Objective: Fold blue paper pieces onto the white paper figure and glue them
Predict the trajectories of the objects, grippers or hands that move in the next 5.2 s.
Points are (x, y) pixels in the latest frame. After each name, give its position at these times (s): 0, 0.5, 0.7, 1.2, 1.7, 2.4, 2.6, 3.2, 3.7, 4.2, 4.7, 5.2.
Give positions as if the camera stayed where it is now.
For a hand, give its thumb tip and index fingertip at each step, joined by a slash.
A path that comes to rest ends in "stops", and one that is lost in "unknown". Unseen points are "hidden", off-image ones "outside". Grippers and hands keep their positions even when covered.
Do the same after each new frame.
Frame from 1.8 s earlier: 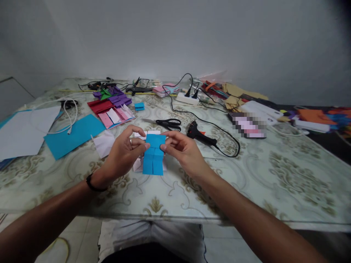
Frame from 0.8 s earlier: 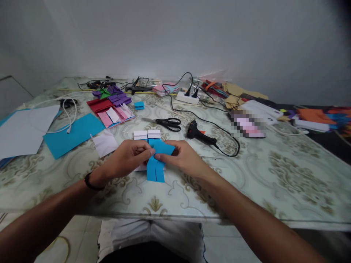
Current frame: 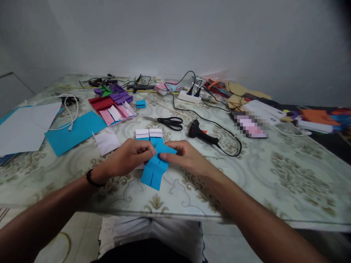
folded blue paper piece: (157, 164) (158, 160) (157, 161) (157, 153) (154, 155) (160, 160) (159, 160) (160, 155) (159, 155) (158, 156) (154, 149) (156, 150)
left hand: (156, 152)/(147, 162) (156, 153)/(150, 161) (155, 155)/(152, 161) (153, 146)/(147, 154) (156, 148)/(150, 154) (157, 154)/(145, 160) (157, 153)/(149, 158) (161, 148)/(153, 158) (159, 145)/(151, 157) (157, 146)/(150, 158) (154, 143)/(153, 150) (156, 145)/(154, 151)
right hand: (158, 157)/(167, 161) (157, 156)/(167, 160) (157, 154)/(167, 160) (160, 148)/(166, 154) (156, 149)/(164, 153) (163, 148)/(163, 154) (163, 145)/(164, 155) (161, 143)/(170, 153) (159, 144)/(167, 154) (157, 145)/(168, 156) (155, 159)/(154, 143) (163, 149)/(158, 146)

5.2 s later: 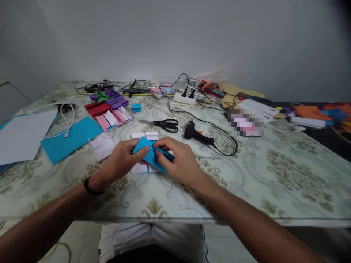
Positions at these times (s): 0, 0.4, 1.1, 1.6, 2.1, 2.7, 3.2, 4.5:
folded blue paper piece: (151, 153) (152, 154) (152, 152) (148, 146) (149, 148) (142, 141) (138, 146) (134, 155)
left hand: (151, 148)/(149, 154) (150, 150)/(148, 153) (147, 152)/(147, 159) (142, 147)/(142, 152) (142, 149)/(142, 154) (140, 140)/(141, 134) (137, 142)/(141, 132) (136, 146)/(142, 142)
right hand: (158, 153)/(153, 150) (159, 152)/(153, 149) (157, 153)/(154, 136) (153, 155)/(147, 147) (153, 155)/(150, 154) (154, 135)/(150, 124) (142, 146)/(142, 140) (138, 151)/(142, 145)

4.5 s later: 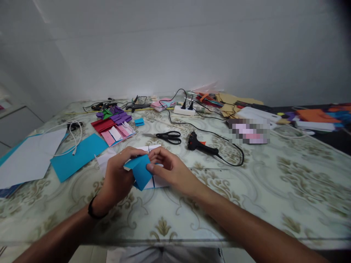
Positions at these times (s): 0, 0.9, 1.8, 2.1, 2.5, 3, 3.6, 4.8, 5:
folded blue paper piece: (140, 170) (150, 164) (162, 169) (162, 170) (164, 171) (152, 162) (151, 161) (152, 160) (152, 159)
left hand: (141, 161)/(147, 157) (143, 162)/(146, 156) (149, 162)/(155, 157) (159, 168)/(161, 166) (160, 169)/(161, 170) (152, 157)/(153, 158) (151, 156)/(147, 161) (148, 157)/(149, 157) (148, 156)/(150, 148)
right hand: (144, 167)/(147, 160) (144, 167)/(152, 146) (163, 161)/(158, 153) (158, 163)/(153, 156) (158, 166)/(155, 160) (163, 155)/(152, 144) (152, 157)/(156, 158) (155, 155)/(165, 163) (156, 154)/(164, 162)

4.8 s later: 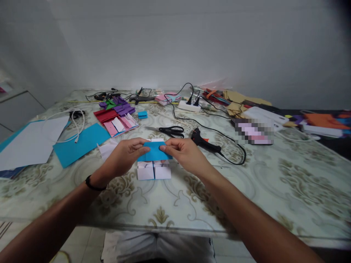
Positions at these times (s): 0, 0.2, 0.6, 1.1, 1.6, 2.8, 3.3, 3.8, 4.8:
folded blue paper piece: (154, 152) (154, 151) (153, 157) (153, 159) (153, 162) (153, 159) (152, 161) (157, 162) (153, 164)
left hand: (150, 149)/(151, 150) (150, 148)/(152, 140) (152, 148)/(150, 153) (150, 149)/(148, 156) (155, 158)/(151, 159) (155, 155)/(155, 149) (148, 147)/(149, 146) (152, 153)/(147, 154) (154, 153)/(152, 159)
right hand: (158, 147)/(167, 156) (159, 146)/(166, 155) (156, 149)/(160, 155) (157, 151)/(161, 155) (154, 154)/(161, 161) (157, 148)/(159, 146) (159, 151)/(155, 147) (157, 152)/(157, 147) (154, 154)/(156, 160)

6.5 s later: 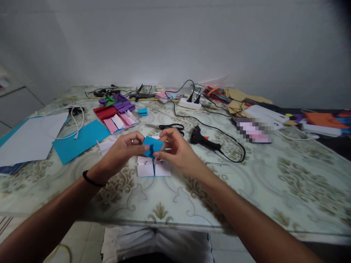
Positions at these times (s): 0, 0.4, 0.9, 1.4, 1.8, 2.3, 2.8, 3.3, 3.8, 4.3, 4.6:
folded blue paper piece: (152, 148) (152, 149) (153, 151) (150, 152) (151, 154) (151, 155) (152, 159) (157, 157) (162, 155) (159, 152) (159, 150)
left hand: (151, 147)/(144, 146) (155, 149)/(153, 146) (155, 148)/(152, 151) (151, 144)/(150, 148) (154, 149)/(154, 152) (152, 148)/(150, 152) (155, 154)/(154, 159) (157, 154)/(154, 156) (157, 157)/(157, 164) (154, 152)/(153, 160) (153, 150)/(153, 157)
right hand: (152, 155)/(159, 140) (153, 150)/(158, 148) (154, 147)/(156, 147) (156, 148)/(156, 150) (156, 150)/(157, 152) (161, 146)/(163, 149) (162, 157)/(162, 158) (159, 151)/(161, 151) (160, 154)/(159, 153) (156, 155)/(158, 154) (155, 155)/(154, 155)

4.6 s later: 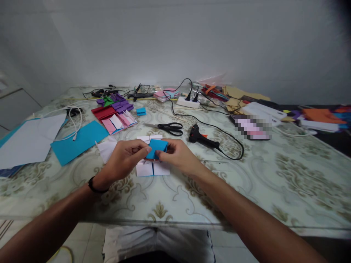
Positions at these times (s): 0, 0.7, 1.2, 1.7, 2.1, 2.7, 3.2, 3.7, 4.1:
folded blue paper piece: (157, 149) (152, 147) (151, 153) (148, 149) (148, 147) (146, 151) (147, 153) (147, 159) (153, 145)
left hand: (151, 150)/(151, 156) (156, 150)/(153, 153) (152, 158)/(152, 162) (153, 153)/(151, 159) (155, 148)/(152, 151) (151, 152)/(148, 157) (148, 144)/(142, 155) (149, 146)/(144, 158) (149, 139)/(151, 136)
right hand: (153, 155)/(152, 154) (152, 149)/(162, 154) (154, 155)/(159, 158) (154, 146)/(161, 156) (151, 147)/(158, 156) (152, 147)/(159, 158) (152, 150)/(156, 154) (155, 153)/(148, 153) (159, 143)/(156, 142)

